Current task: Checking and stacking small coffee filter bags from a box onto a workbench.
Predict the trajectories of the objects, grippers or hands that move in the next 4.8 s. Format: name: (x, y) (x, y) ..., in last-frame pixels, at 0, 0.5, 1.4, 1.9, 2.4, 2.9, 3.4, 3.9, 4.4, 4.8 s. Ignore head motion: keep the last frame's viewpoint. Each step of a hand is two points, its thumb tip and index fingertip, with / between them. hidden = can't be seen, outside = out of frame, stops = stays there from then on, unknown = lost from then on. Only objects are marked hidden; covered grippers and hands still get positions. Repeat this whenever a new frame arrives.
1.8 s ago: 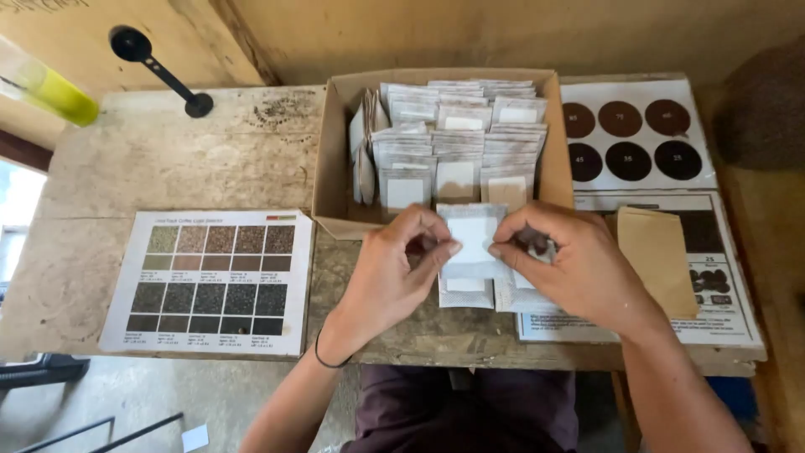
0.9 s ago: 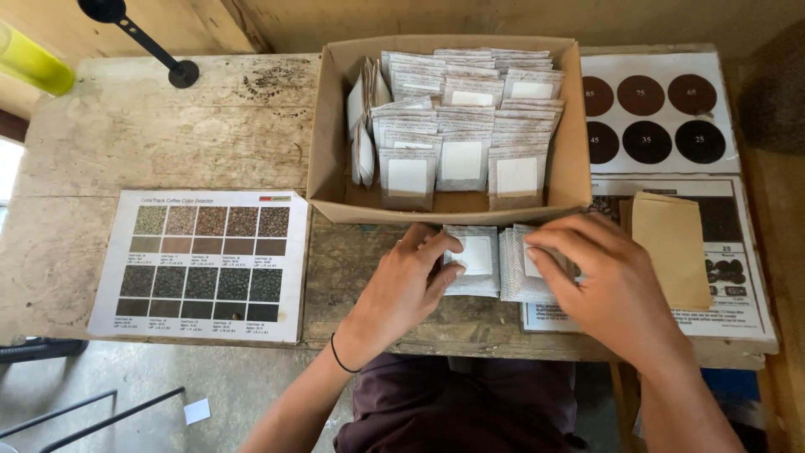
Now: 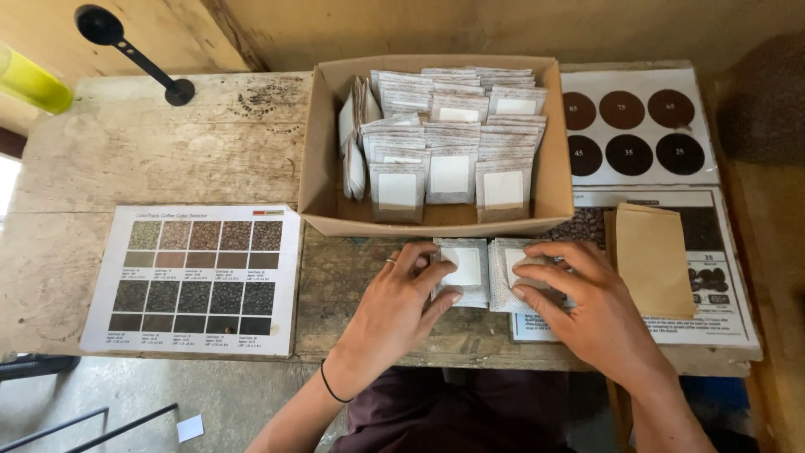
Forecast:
white coffee filter bag: hidden hidden hidden hidden hidden (362, 121) (456, 92) (463, 127) (466, 137) (463, 141)
left hand: (457, 299)/(451, 272) (469, 288)/(475, 265) (351, 137)/(348, 123) (343, 189)/(334, 157) (339, 180)/(336, 155) (344, 117)/(331, 81) (411, 68)/(414, 52) (456, 107)/(453, 78) (458, 114)/(454, 113) (465, 105)/(465, 107)
right hand: (523, 295)/(514, 273) (513, 264)/(513, 257) (472, 138)/(466, 140) (387, 145)/(384, 151) (389, 152)/(386, 155) (392, 139)/(385, 117) (457, 126)/(460, 102) (479, 131)/(480, 129) (482, 137)/(487, 105) (478, 131)/(486, 99)

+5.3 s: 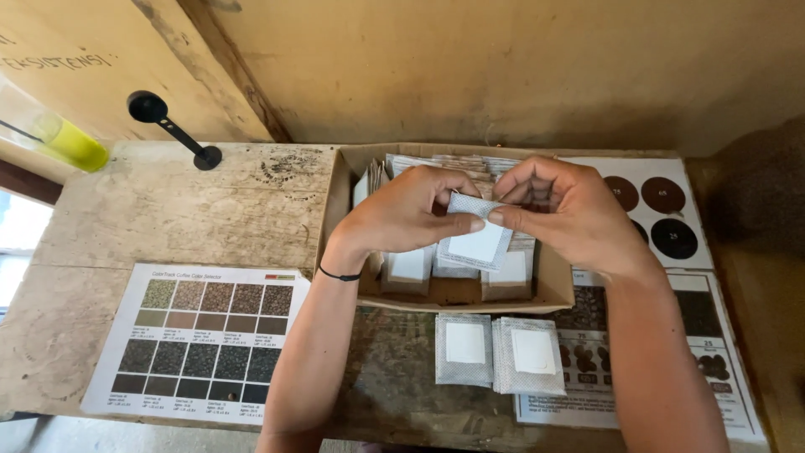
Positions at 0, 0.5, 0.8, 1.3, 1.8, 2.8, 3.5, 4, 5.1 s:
white coffee filter bag: (477, 234) (475, 227) (487, 230) (486, 209) (492, 211) (497, 223) (497, 219) (502, 216) (499, 211)
left hand: (477, 221)/(486, 207) (481, 224)/(488, 207) (480, 243)/(495, 217) (493, 224)/(488, 210) (491, 187)/(489, 189) (495, 185)/(485, 196) (490, 198)/(476, 211) (487, 181)/(479, 211) (488, 205)/(463, 211)
right hand: (495, 222)/(498, 196) (497, 201)/(501, 185) (499, 201)/(506, 182) (491, 210)/(495, 206) (488, 214)/(501, 221) (499, 221)/(514, 228) (501, 217)/(513, 224) (498, 221)/(510, 221) (510, 212)/(522, 221)

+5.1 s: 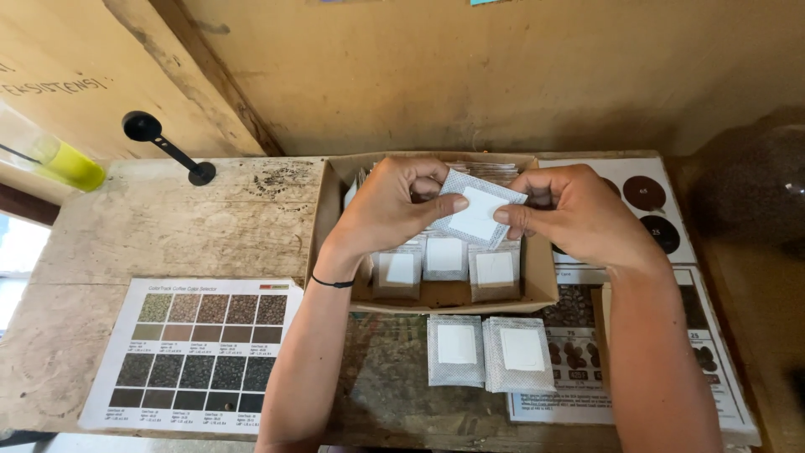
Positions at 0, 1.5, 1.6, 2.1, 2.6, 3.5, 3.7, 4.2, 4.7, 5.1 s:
white coffee filter bag: (478, 210) (472, 213) (470, 215) (465, 231) (472, 227) (468, 216) (469, 206) (457, 202) (462, 215) (463, 220)
left hand: (467, 204)/(443, 211) (457, 211)/(454, 201) (454, 204)/(457, 204) (473, 196)/(477, 200) (460, 228)/(454, 226) (431, 218)/(435, 202) (416, 151)/(434, 191) (445, 207)/(446, 168) (452, 201)/(451, 175) (457, 194)/(457, 191)
right hand: (488, 211)/(501, 219) (477, 213)/(487, 222) (474, 214)/(486, 225) (461, 229)/(481, 239) (468, 227)/(482, 236) (479, 227)/(496, 232) (486, 219)/(487, 214) (483, 222)/(478, 199) (469, 221)/(469, 166) (469, 215)/(474, 207)

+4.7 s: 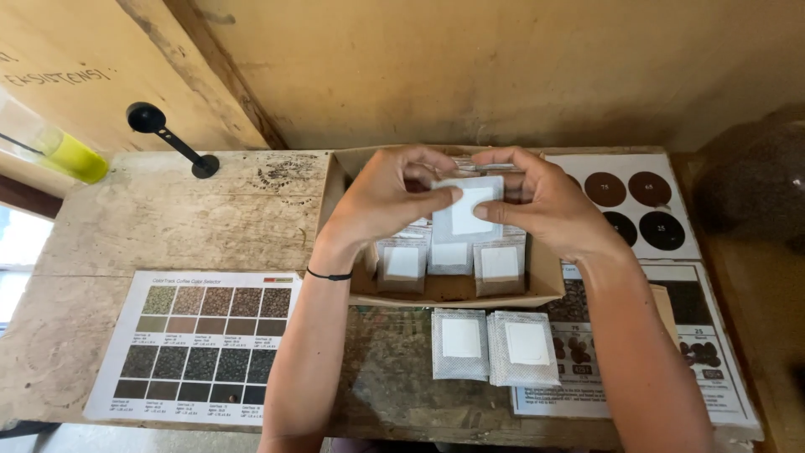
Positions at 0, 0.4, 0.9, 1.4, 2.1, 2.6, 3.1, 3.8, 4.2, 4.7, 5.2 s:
white coffee filter bag: (468, 209) (469, 214) (460, 227) (473, 221) (477, 220) (471, 301) (457, 355) (460, 342) stops
left hand: (458, 195)/(457, 169) (464, 187)/(463, 184) (462, 179)/(467, 195) (457, 187)/(456, 192) (463, 219)/(465, 196) (452, 304)/(448, 288) (443, 360)/(430, 341) (443, 344)/(430, 328) (472, 388)/(458, 360) (476, 379)/(462, 359) (465, 382)/(454, 346)
right hand: (475, 215)/(475, 160) (474, 209)/(479, 201) (464, 222)/(472, 219) (476, 220)/(481, 213) (483, 219)/(483, 199) (471, 292)/(461, 246) (478, 336)/(469, 333) (517, 349)/(512, 349) (505, 401)/(505, 358) (510, 387)/(505, 355) (509, 391)/(519, 336)

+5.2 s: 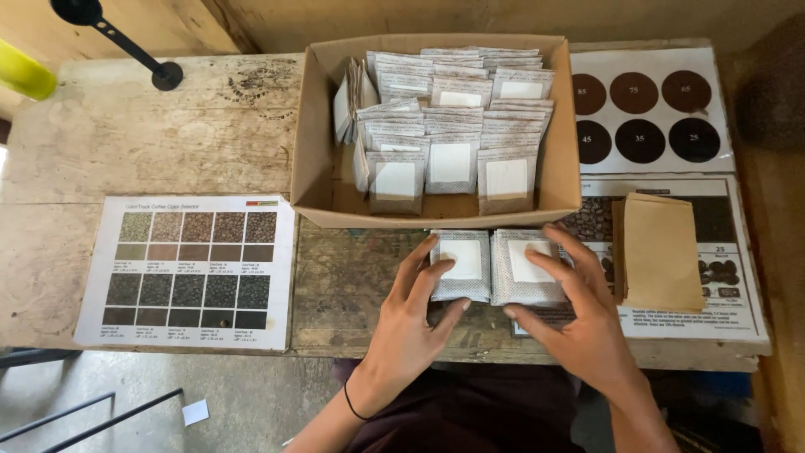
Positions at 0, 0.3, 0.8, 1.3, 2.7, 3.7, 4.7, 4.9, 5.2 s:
white coffee filter bag: hidden hidden hidden hidden (424, 83) (465, 108) (477, 106) (470, 109) (469, 112)
left hand: (465, 302)/(453, 266) (459, 301)/(417, 241) (441, 296)/(421, 237) (447, 283)/(435, 241) (414, 60)/(401, 42) (445, 107)/(436, 108) (471, 80)/(478, 73) (469, 76)/(478, 69) (476, 77)/(488, 72)
right hand: (512, 311)/(526, 254) (564, 287)/(581, 240) (540, 287)/(566, 240) (531, 278)/(525, 281) (436, 77)/(431, 53) (495, 76)/(497, 55) (494, 96)/(505, 46) (493, 87)/(503, 48) (490, 86)/(501, 53)

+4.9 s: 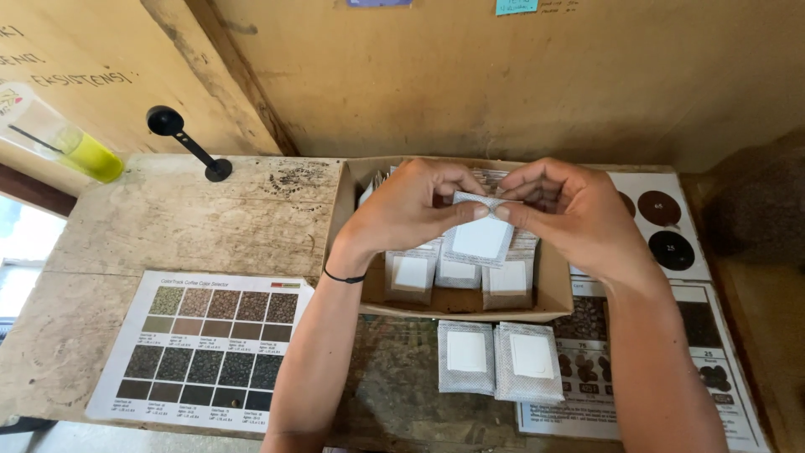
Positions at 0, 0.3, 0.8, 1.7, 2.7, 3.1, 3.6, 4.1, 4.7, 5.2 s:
white coffee filter bag: (481, 232) (479, 233) (484, 234) (481, 233) (486, 209) (487, 203) (483, 216) stops
left hand: (481, 209)/(487, 203) (486, 209)/(494, 205) (490, 212)/(492, 216) (486, 203)/(494, 213) (474, 219)/(479, 200) (475, 213)/(474, 200) (490, 192)/(487, 194) (494, 184)/(492, 193) (493, 181)/(492, 193) (492, 190)/(490, 194)
right hand: (499, 216)/(506, 187) (497, 215)/(505, 190) (496, 216)/(499, 191) (494, 209)/(496, 188) (486, 227)/(490, 192) (481, 232)/(486, 197) (482, 225)/(496, 221) (485, 228)/(499, 229) stops

